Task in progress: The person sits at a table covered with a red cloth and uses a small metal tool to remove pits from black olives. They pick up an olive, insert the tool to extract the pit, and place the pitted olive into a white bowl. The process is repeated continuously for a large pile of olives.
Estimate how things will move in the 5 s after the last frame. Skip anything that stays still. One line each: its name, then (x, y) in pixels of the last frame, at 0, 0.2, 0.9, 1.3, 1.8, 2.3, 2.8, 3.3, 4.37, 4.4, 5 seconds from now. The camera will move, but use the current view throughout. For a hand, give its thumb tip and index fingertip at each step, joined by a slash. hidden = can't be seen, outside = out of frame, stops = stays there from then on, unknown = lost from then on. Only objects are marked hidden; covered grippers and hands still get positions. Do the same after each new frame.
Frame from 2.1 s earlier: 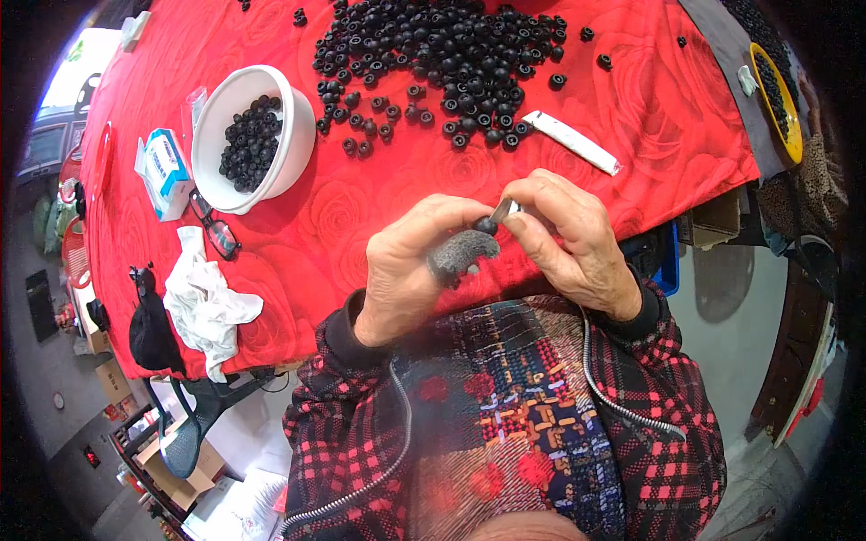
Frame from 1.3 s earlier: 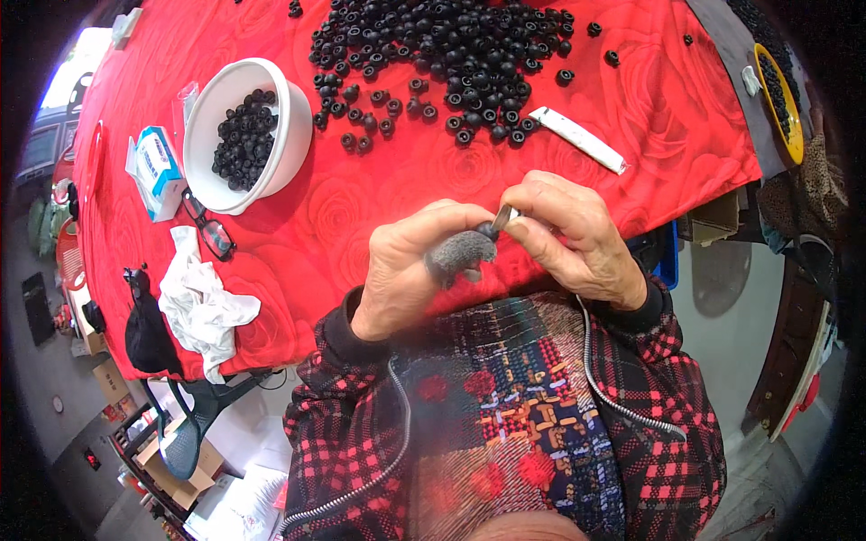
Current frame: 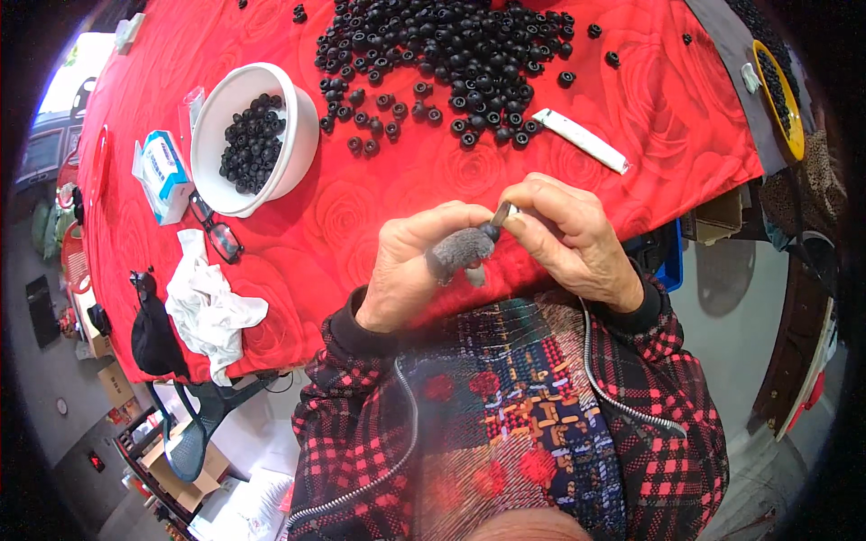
small metal blade tool with white handle: (505, 212) (506, 218) (504, 253) (521, 280) (535, 215) (542, 213) (551, 226) (561, 261) (547, 234) (543, 233) (515, 214)
black olive: hidden hidden hidden hidden hidden hidden (496, 208) (512, 263) (498, 231) stops
left hand: (478, 242)/(495, 219) (475, 245)/(495, 221) (467, 223)/(494, 222) (448, 240)/(469, 224) (228, 162)/(212, 144) (480, 143)/(468, 126) (456, 196)/(486, 189) (491, 249)/(507, 255) (473, 237)/(497, 215) stops
right hand: (514, 222)/(508, 214) (514, 229)/(510, 220) (492, 250)/(487, 212) (491, 258)/(499, 235) (527, 215)/(536, 198) (533, 211)/(541, 195) (506, 228)/(520, 196) (514, 276)/(511, 254) (541, 244)/(533, 216) (541, 238)/(530, 216) (524, 218)/(519, 213)

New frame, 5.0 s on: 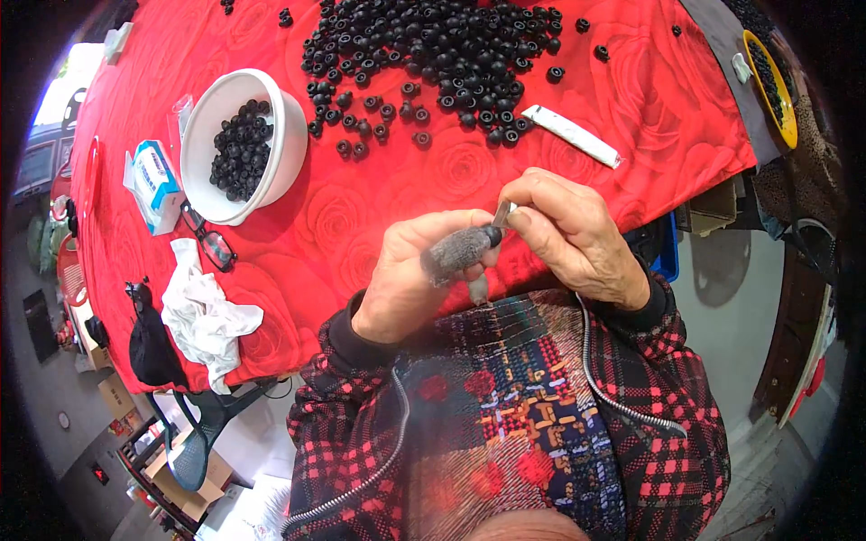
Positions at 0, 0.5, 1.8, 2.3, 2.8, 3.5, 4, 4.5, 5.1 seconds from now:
small metal blade tool with white handle: (506, 212) (504, 216) (537, 239) (548, 304) (551, 243) (508, 219) (506, 221) (508, 255) (502, 151)
black olive: (494, 235) (495, 236) (488, 233) (498, 258) (495, 242) (495, 239) (494, 238) (482, 222) hidden
left hand: (461, 240)/(489, 214) (467, 238)/(492, 218) (462, 243)/(476, 224) (485, 248)/(514, 244) (468, 249)/(493, 221) (465, 239)/(489, 219) (463, 232)/(486, 214) (456, 222)/(481, 219) (218, 189)/(204, 164)
right hand: (516, 217)/(510, 211) (516, 218)/(509, 212) (491, 253)/(493, 226) (507, 279)/(502, 243) (540, 257)/(534, 225) (518, 225)/(516, 212) (518, 227)/(511, 219) (490, 244)/(490, 210) (518, 140)/(519, 123)

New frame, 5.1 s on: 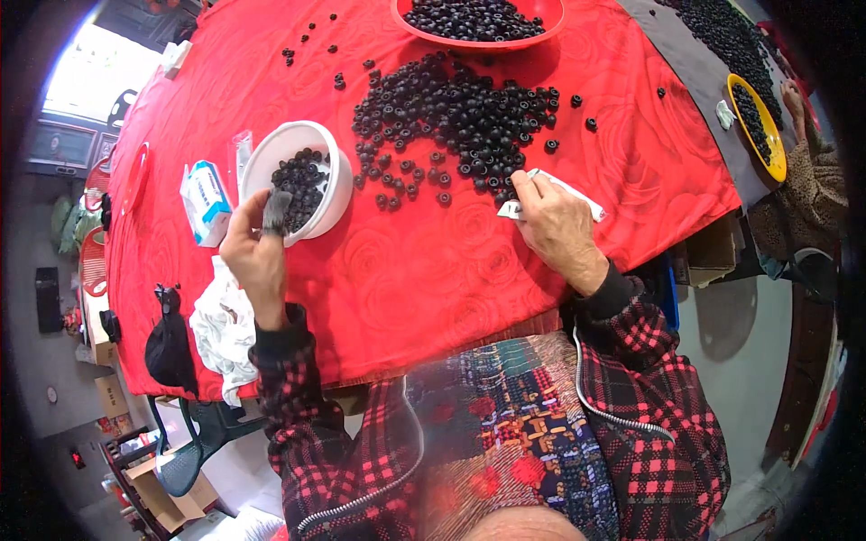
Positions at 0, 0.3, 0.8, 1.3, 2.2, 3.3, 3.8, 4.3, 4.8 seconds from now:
small metal blade tool with white handle: (511, 210) (480, 227) (519, 253) (528, 260) (540, 326) (512, 262) (511, 262) (509, 263) (490, 319)
black olive: hidden hidden hidden (474, 255) (497, 285) (501, 277) (499, 277) (498, 277) (474, 248)
left hand: (277, 210)/(268, 187) (268, 208)/(258, 175) (445, 204)/(438, 184) (454, 245)/(471, 246) (479, 278)/(502, 273) (483, 278)/(503, 268) (481, 277)/(499, 265) (475, 276)/(495, 263) (464, 259)/(479, 244)
right hand: (525, 201)/(526, 186) (496, 216)/(493, 202) (513, 244)/(519, 232) (487, 271)/(481, 241) (502, 299)/(501, 271) (521, 265)/(515, 259) (518, 267)/(514, 260) (514, 267)/(511, 260) (505, 305)/(502, 303)

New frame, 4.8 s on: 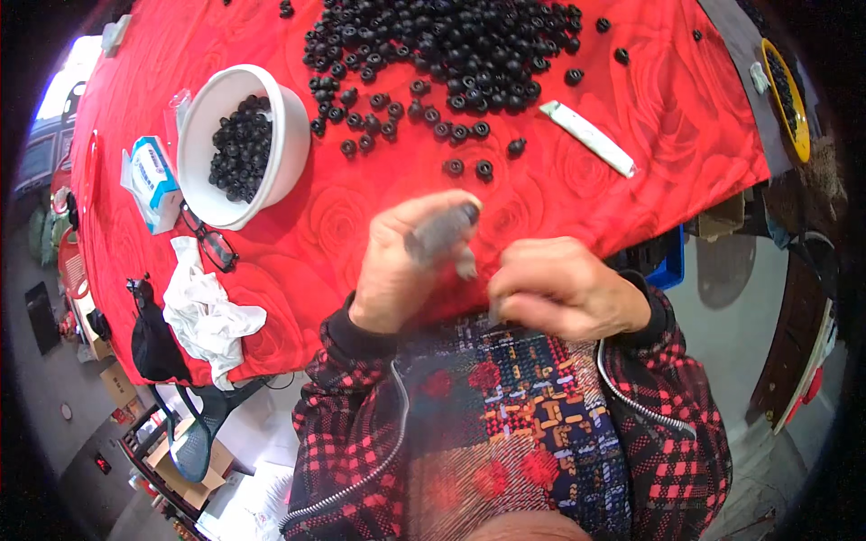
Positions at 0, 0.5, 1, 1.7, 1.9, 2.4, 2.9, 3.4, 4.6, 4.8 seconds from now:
small metal blade tool with white handle: (495, 311) (531, 228) (544, 291) (543, 320) (559, 257) (518, 242) (517, 244) (515, 241) (554, 235) (530, 272)
black olive: (470, 214) (481, 228) (496, 289) (491, 267) (491, 266) (502, 265) (505, 265) (504, 261) (492, 232) (488, 237)
left hand: (457, 231)/(476, 207) (467, 244)/(468, 211) (483, 302)/(496, 284) (472, 263)/(498, 244) (474, 272)/(500, 249) (474, 268)/(503, 242) (475, 266)/(504, 244) (480, 262)/(506, 240) (471, 232)/(496, 220) (460, 228)/(500, 224)
right hand: (514, 293)/(510, 288) (483, 247)/(489, 218) (497, 302)/(491, 278) (501, 289)/(499, 261) (545, 284)/(535, 242) (528, 248)/(523, 238) (526, 253)/(524, 242) (525, 248)/(522, 239) (519, 251)/(519, 223) (500, 257)/(498, 227)

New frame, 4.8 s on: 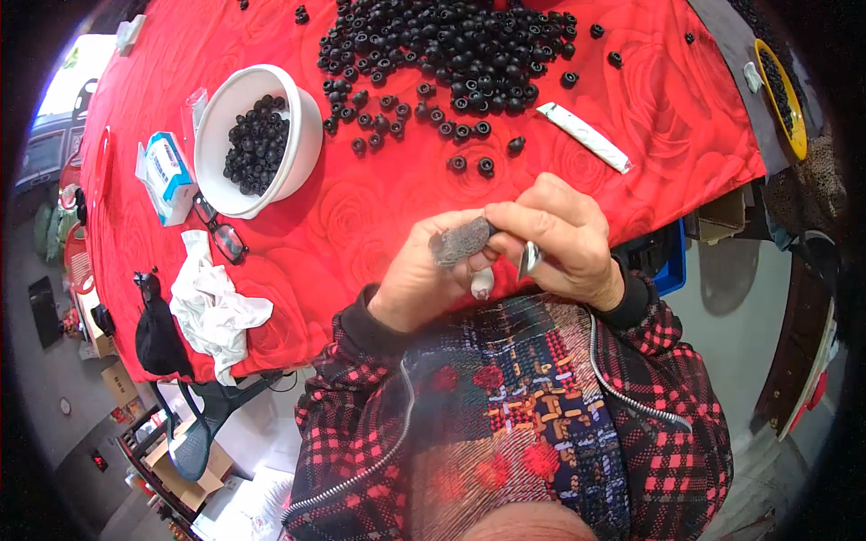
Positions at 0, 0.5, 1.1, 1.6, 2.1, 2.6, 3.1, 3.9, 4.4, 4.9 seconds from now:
small metal blade tool with white handle: (529, 258) (545, 279) (521, 224) (518, 227) (555, 221) (524, 248) (563, 238) (558, 250) (561, 279) (560, 280)
black olive: (490, 226) (499, 233) (502, 243) (505, 242) (499, 227) (375, 212) hidden hidden hidden hidden
black olive: (457, 164) (457, 164) (457, 164) (457, 164) (457, 164) (457, 164) (457, 164) (506, 243) (511, 260) (513, 253)
left hand: (464, 217)/(502, 216) (479, 230)/(510, 225) (482, 250)/(498, 225) (481, 248)/(500, 225) (493, 241)/(493, 214) (361, 215)/(354, 196) (367, 165)/(363, 149) (484, 250)/(509, 237) (493, 254)/(514, 252) (494, 244)/(514, 250)
right hand: (502, 246)/(499, 214) (503, 253)/(507, 232) (531, 230)/(524, 221) (525, 234)/(522, 221) (515, 236)/(522, 226) (495, 238)/(494, 231) (532, 231)/(533, 223) (508, 263)/(501, 230) (510, 276)/(506, 246) (512, 267)/(510, 236)

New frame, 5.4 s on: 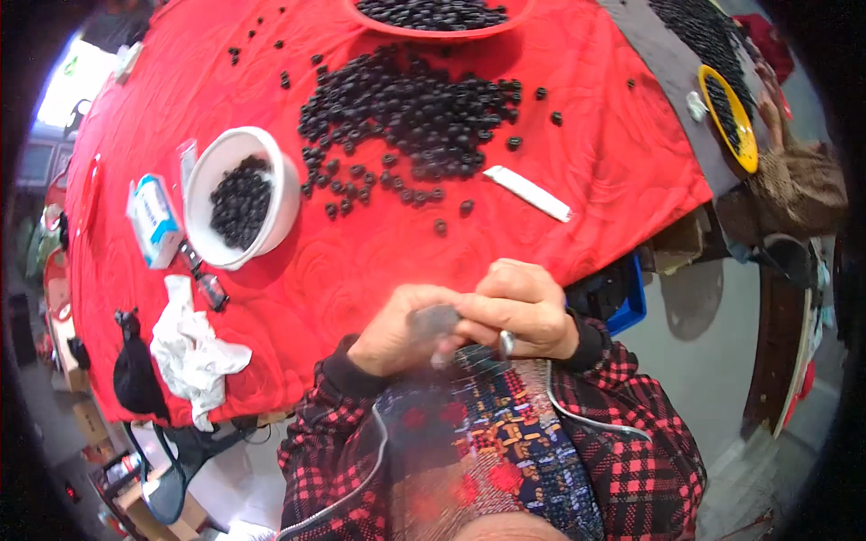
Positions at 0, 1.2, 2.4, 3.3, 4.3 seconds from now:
small metal blade tool with white handle: (506, 344) (472, 274) (465, 272) (459, 273) (479, 276)
left hand: (452, 309)/(469, 314) (435, 294)/(453, 277) (437, 293)/(454, 277) (432, 287)/(453, 278) (433, 292)/(436, 271)
right hand: (462, 326)/(458, 302) (482, 273)/(472, 269) (472, 275)/(470, 265) (464, 276)/(461, 269) (446, 294)/(449, 270)

